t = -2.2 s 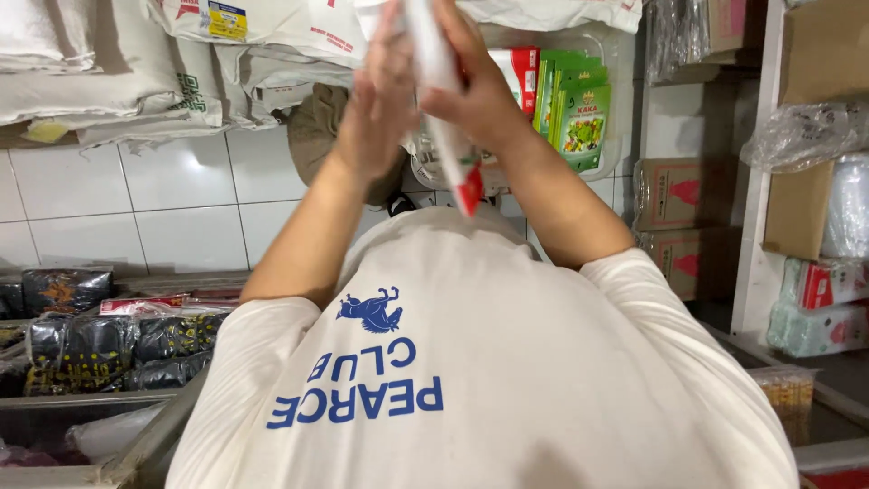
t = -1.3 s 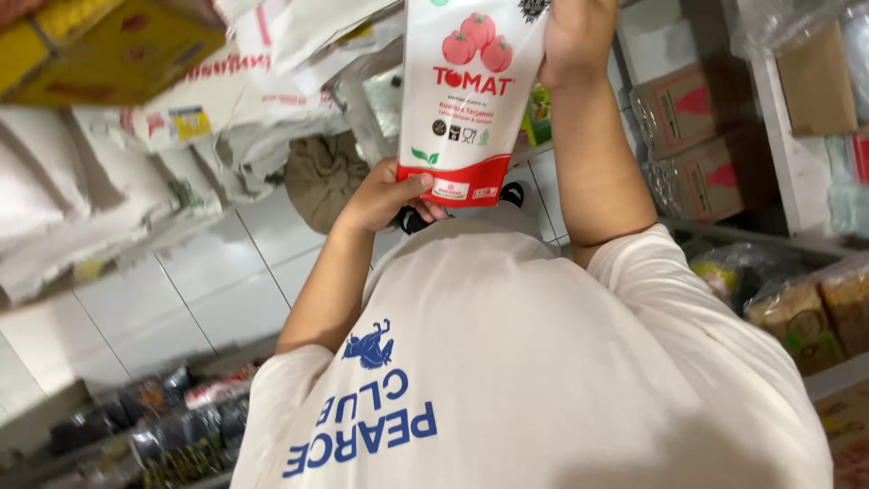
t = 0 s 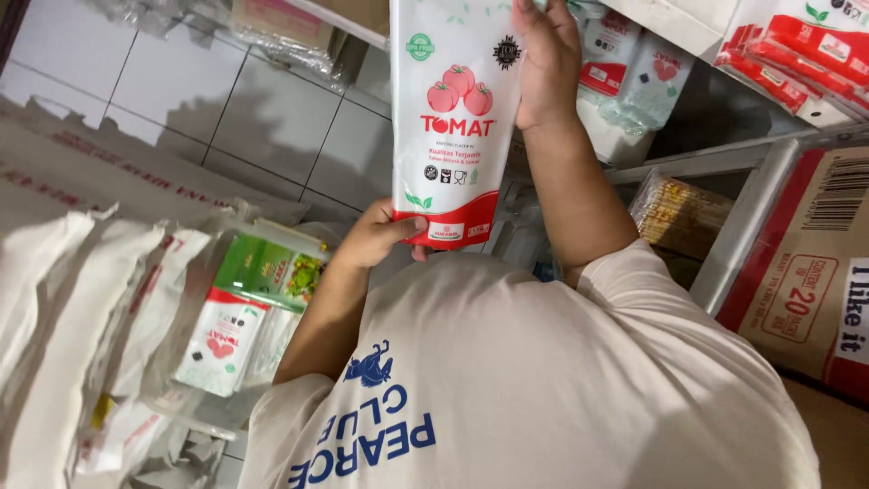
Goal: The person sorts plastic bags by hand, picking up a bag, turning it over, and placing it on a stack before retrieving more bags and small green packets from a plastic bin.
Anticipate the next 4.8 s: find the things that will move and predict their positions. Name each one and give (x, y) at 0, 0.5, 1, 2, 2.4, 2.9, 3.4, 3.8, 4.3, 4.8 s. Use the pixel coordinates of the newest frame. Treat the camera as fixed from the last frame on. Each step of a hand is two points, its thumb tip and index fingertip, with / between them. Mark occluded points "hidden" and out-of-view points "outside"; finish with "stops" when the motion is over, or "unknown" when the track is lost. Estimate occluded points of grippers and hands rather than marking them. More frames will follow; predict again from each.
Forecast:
white and red TOMAT plastic bag pack: (455, 109) outside outside outside outside hidden hidden hidden hidden hidden
left hand: (422, 222)/(431, 222) (382, 8)/(390, 23) outside outside outside (309, 16)/outside (280, 235)/(278, 213) (188, 423)/(188, 400) outside outside
right hand: (527, 3)/outside outside outside outside outside outside (337, 163)/(317, 159) (237, 335)/(221, 332) (174, 414)/(160, 416) (246, 371)/(235, 367)

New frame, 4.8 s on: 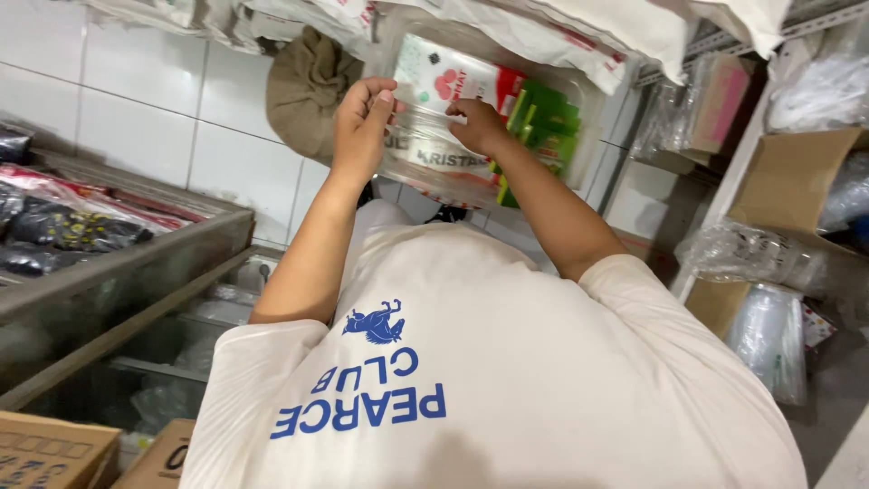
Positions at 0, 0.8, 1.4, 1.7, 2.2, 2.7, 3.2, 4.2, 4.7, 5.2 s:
white and red TOMAT plastic bag pack: (455, 82) (455, 84) (321, 22) (247, 36) (277, 39) outside (403, 70) (389, 64) (463, 115) (607, 204)
left hand: (387, 93)/(394, 86) (298, 74)/(308, 78) (294, 57)/outside outside outside outside (395, 155)/(416, 64) (395, 74)/(420, 21) (400, 133)/(439, 130) (512, 229)/(531, 226)
right hand: (451, 125)/(450, 112) (423, 98)/(421, 83) (325, 26)/(321, 13) (193, 78)/outside (210, 57)/outside (252, 80)/outside (491, 73)/outside (399, 46)/(437, 1) unknown

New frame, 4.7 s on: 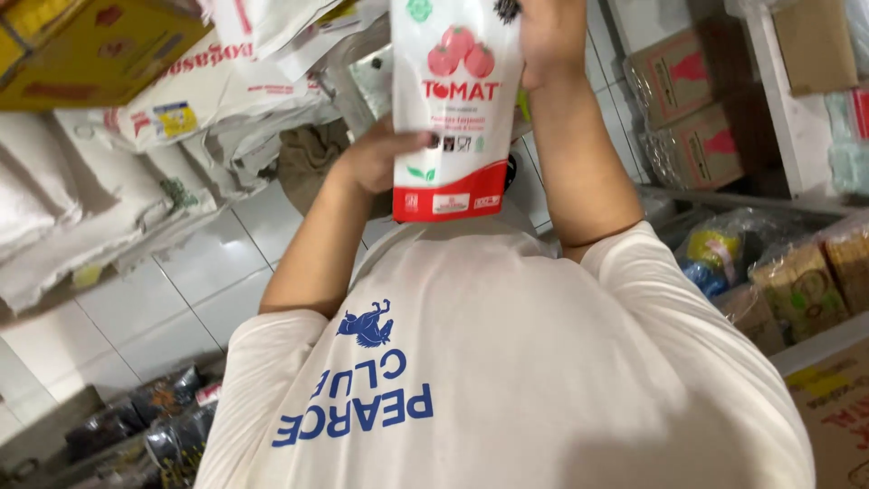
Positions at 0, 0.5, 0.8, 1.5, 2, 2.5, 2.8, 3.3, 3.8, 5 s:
white and red TOMAT plastic bag pack: (458, 75) (649, 19) outside outside outside outside outside outside outside hidden
left hand: (428, 132)/(450, 104) (571, 123)/(584, 107) (710, 82)/(725, 68) outside outside outside outside outside outside outside

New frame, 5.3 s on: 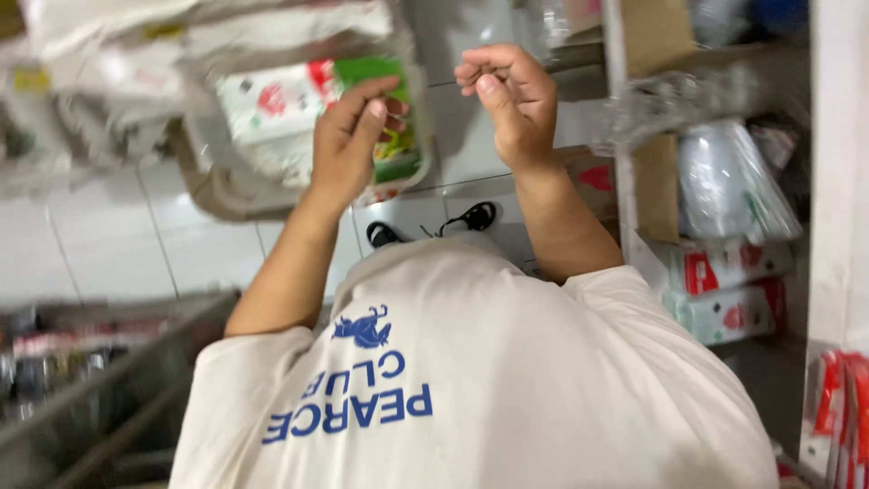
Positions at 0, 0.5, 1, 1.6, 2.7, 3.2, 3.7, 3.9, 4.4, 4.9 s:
white and red TOMAT plastic bag pack: (276, 101) (276, 101) (276, 101) (282, 108) outside outside outside outside (55, 95) outside
left hand: (379, 108)/(393, 87) (165, 144)/(175, 118) (81, 145)/(95, 127) (41, 148)/(66, 139) outside outside outside outside (68, 178)/(43, 94) outside
right hand: (485, 79)/(471, 60) (240, 101)/(226, 96) (243, 132)/(230, 112) (269, 144)/(242, 111) outside outside (22, 216)/outside outside (28, 95)/outside outside

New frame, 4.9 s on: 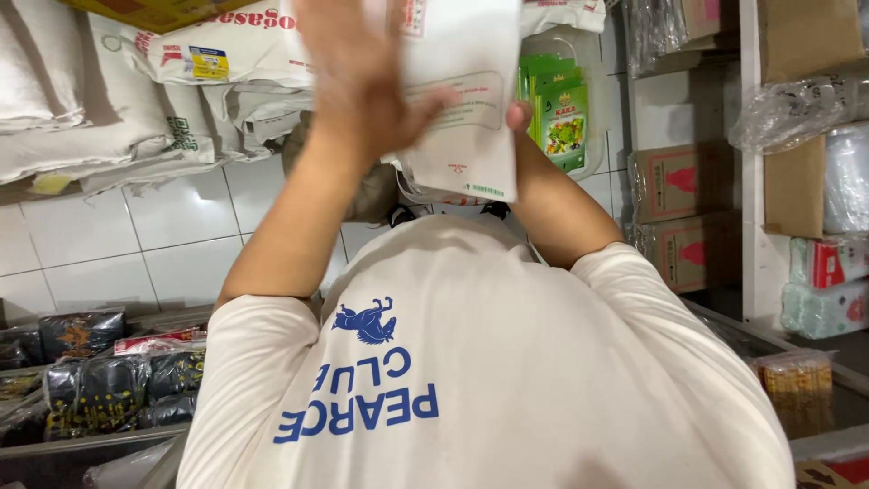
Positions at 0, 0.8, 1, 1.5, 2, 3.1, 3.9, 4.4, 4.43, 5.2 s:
white and red TOMAT plastic bag pack: (455, 54) (397, 85) (441, 98) (563, 84) (792, 120) outside outside outside outside outside
left hand: (468, 89)/outside (349, 67)/(410, 48) (367, 72)/(451, 66) (495, 185)/(509, 165) (656, 196)/(663, 192) outside outside outside outside outside
right hand: (536, 66)/(431, 6) (423, 80)/(434, 17) (480, 29)/(475, 24) (656, 24)/(635, 22) outside outside outside outside outside outside

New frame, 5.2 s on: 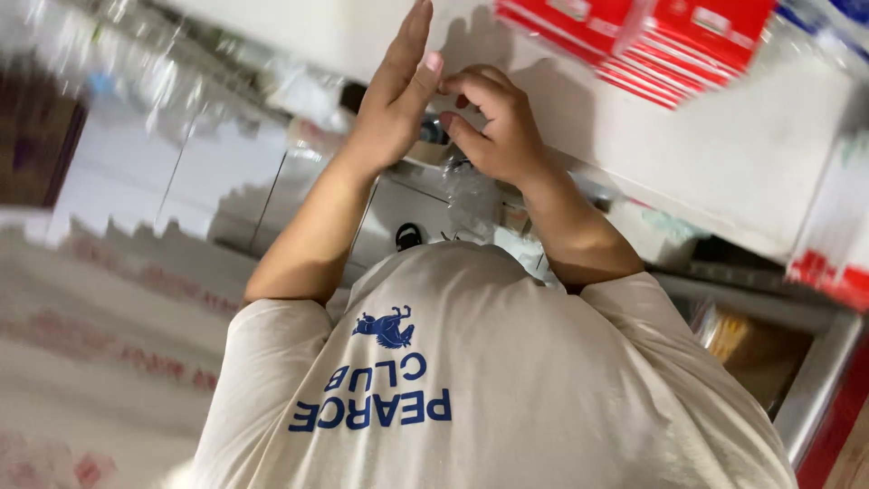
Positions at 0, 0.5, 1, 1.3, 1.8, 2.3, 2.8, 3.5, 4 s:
left hand: (433, 60)/(424, 8) (366, 334)/(376, 323) (372, 481)/(392, 483) outside outside outside outside outside outside
right hand: (447, 120)/(441, 87) (418, 293)/(402, 291) (401, 459)/(387, 466) outside outside outside outside outside (316, 474)/(297, 471)

